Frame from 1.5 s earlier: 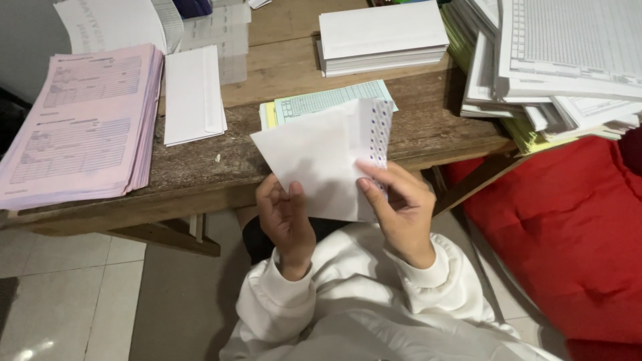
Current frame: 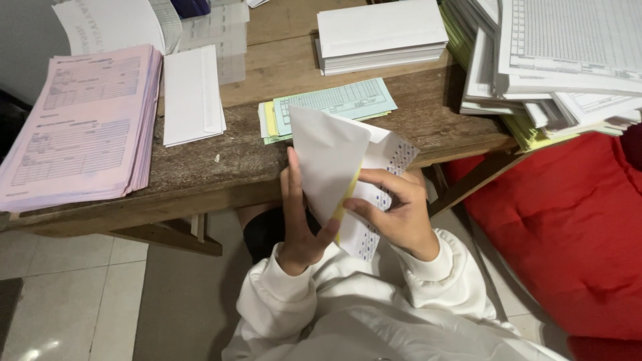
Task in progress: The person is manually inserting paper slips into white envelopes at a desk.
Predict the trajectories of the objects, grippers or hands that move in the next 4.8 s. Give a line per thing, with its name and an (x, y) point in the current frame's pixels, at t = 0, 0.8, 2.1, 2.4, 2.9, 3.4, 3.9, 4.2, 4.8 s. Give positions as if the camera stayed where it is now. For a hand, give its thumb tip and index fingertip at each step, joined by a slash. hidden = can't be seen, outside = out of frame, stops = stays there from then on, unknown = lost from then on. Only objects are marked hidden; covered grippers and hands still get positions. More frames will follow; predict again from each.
white envelope: (336, 175) (268, 158) (309, 165) (352, 176) (370, 131) (350, 127) (169, 82) (177, 85) (186, 89)
yellow paper slip: (346, 201) (422, 128) (313, 104) stops
left hand: (341, 221)/(285, 153) (292, 189)/(224, 159) (313, 191)/(271, 155) (327, 203)/(318, 181) (349, 196)/(290, 159) (303, 180)/(286, 170) (167, 127)/(136, 120) (170, 120)/(141, 104) (225, 120)/(198, 113)
right hand: (339, 201)/(345, 175) (443, 140)/(446, 137) (351, 172)/(341, 172) (366, 153)/(370, 159) (396, 122)/(393, 125) (408, 111)/(399, 104) (383, 95)/(381, 87) (369, 103)/(370, 89) (361, 107)/(363, 100)

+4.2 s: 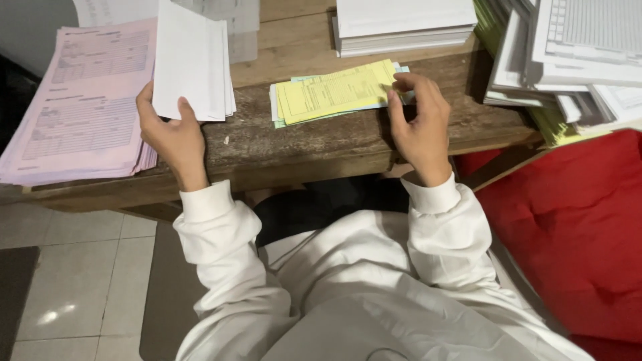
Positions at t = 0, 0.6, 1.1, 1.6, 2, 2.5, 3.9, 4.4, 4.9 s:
white envelope: (191, 62) (201, 67) (202, 68) (204, 66) (203, 65) (202, 73) stops
yellow paper slip: (337, 91) (337, 91) (337, 91) (337, 91) (337, 91) (337, 91) (339, 100) (346, 104) (345, 109)
left hand: (182, 99)/(153, 81) (239, 101)/(212, 93) (241, 116)/(215, 90) (233, 103)/(206, 91) (236, 106)/(208, 93) (270, 98)/(251, 80) (326, 124)/(293, 75) (326, 130)/(308, 80) (325, 131)/(313, 85)
right hand: (392, 90)/(394, 75) (382, 94)/(386, 86) (361, 124)/(373, 96) (363, 120)/(374, 96) (369, 112)/(373, 101) (367, 109)/(384, 79) (366, 122)/(374, 69) (377, 115)/(372, 63) (405, 38)/(410, 3)

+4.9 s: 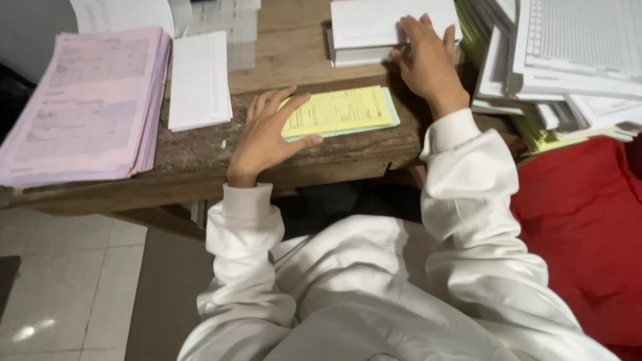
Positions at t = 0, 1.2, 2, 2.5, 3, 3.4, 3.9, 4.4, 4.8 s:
white envelope: (391, 21) (399, 15) (306, 152) (320, 157) (318, 164) (328, 171) (341, 170) (295, 145) (203, 152)
green paper slip: hidden hidden hidden hidden hidden hidden hidden (419, 131) (375, 98)
left hand: (322, 140)/(310, 96) (250, 98)/(241, 89) (288, 163)/(275, 172) (311, 186)/(288, 166) (296, 173)/(280, 152) (304, 174)/(293, 157) (305, 181)/(309, 163) (256, 172)/(251, 172) (183, 192)/(181, 183)
right hand: (397, 53)/(402, 21) (435, 39)/(417, 20) (346, 143)/(327, 137) (351, 175)/(362, 145) (361, 180)/(366, 163) (360, 191)/(357, 181) (365, 184)/(365, 175) (442, 139)/(441, 134) (391, 106)/(378, 91)

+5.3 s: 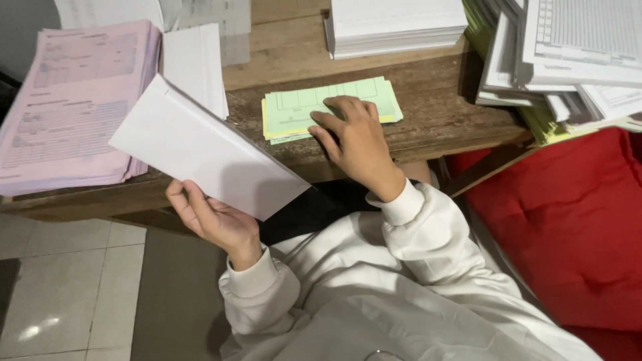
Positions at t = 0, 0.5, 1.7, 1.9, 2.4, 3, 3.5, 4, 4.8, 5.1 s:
white envelope: (206, 150) (244, 151) (361, 117) (320, 96) (164, 50) (189, 74) (190, 73) stops
left hand: (185, 192)/(183, 184) (212, 174)/(217, 168) (309, 182)/(274, 153) (288, 176)/(246, 150) (186, 104)/(115, 91) (204, 112)/(167, 99) (229, 123)/(188, 96) (225, 110)/(180, 96) (226, 110)/(188, 99) (227, 111)/(189, 100)
right hand: (314, 130)/(312, 119) (314, 158)/(300, 140) (445, 95)/(430, 93) (438, 84)/(440, 64) (348, 126)/(355, 101) (346, 132)/(355, 106) (347, 131)/(356, 107) (347, 130)/(357, 106) (346, 132)/(360, 105) (342, 138)/(344, 90)

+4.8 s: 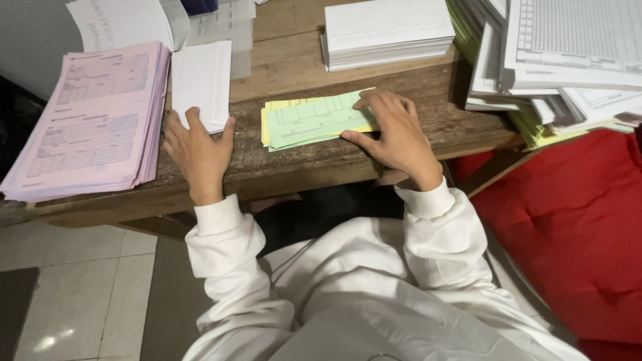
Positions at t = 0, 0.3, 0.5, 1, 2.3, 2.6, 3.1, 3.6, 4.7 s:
white envelope: (388, 23) (388, 23) (388, 23) (388, 23) (385, 23) (387, 26) (389, 16) (379, 18) (324, 162)
left hand: (232, 120)/(197, 111) (233, 121)/(198, 111) (233, 121)/(198, 112) (233, 120)/(200, 113) (233, 119)/(202, 113) (233, 119)/(203, 113) (237, 119)/(204, 111) (212, 116)/(218, 109) (335, 184)/(311, 161)
right hand: (344, 138)/(357, 112) (340, 143)/(342, 99) (341, 143)/(339, 101) (342, 143)/(338, 104) (404, 52)/(397, 33) (397, 42)/(393, 32) (420, 39)/(410, 29) (439, 21)/(423, 15) (348, 163)/(365, 129)

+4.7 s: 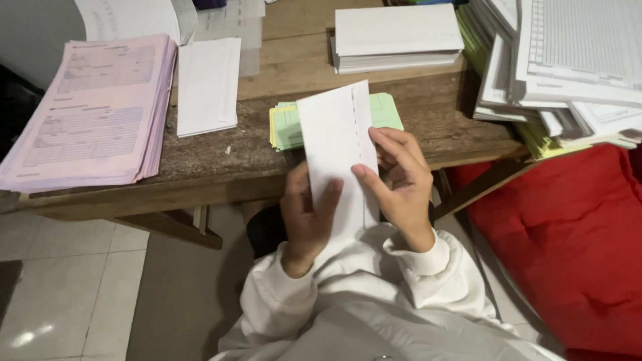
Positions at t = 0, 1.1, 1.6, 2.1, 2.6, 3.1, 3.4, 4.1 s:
white envelope: (339, 160) (348, 170) (349, 172) (299, 154) (222, 162) (246, 165) (304, 177) (359, 154)
light blue paper slip: hidden hidden hidden (472, 106) (356, 106) (330, 119) (323, 116) (323, 116)
left hand: (342, 184)/(318, 160) (335, 181)/(312, 153) (318, 181)/(318, 166) (265, 179)/(265, 181) (207, 184)/(203, 173) (221, 179)/(227, 171) (274, 178)/(279, 176) (340, 218)/(314, 169)
right hand: (357, 164)/(376, 131) (372, 179)/(372, 171) (371, 179)/(373, 177) (474, 132)/(478, 129) (373, 119)/(347, 100) (325, 142)/(318, 120) (329, 201)/(325, 177) (414, 122)/(419, 117)

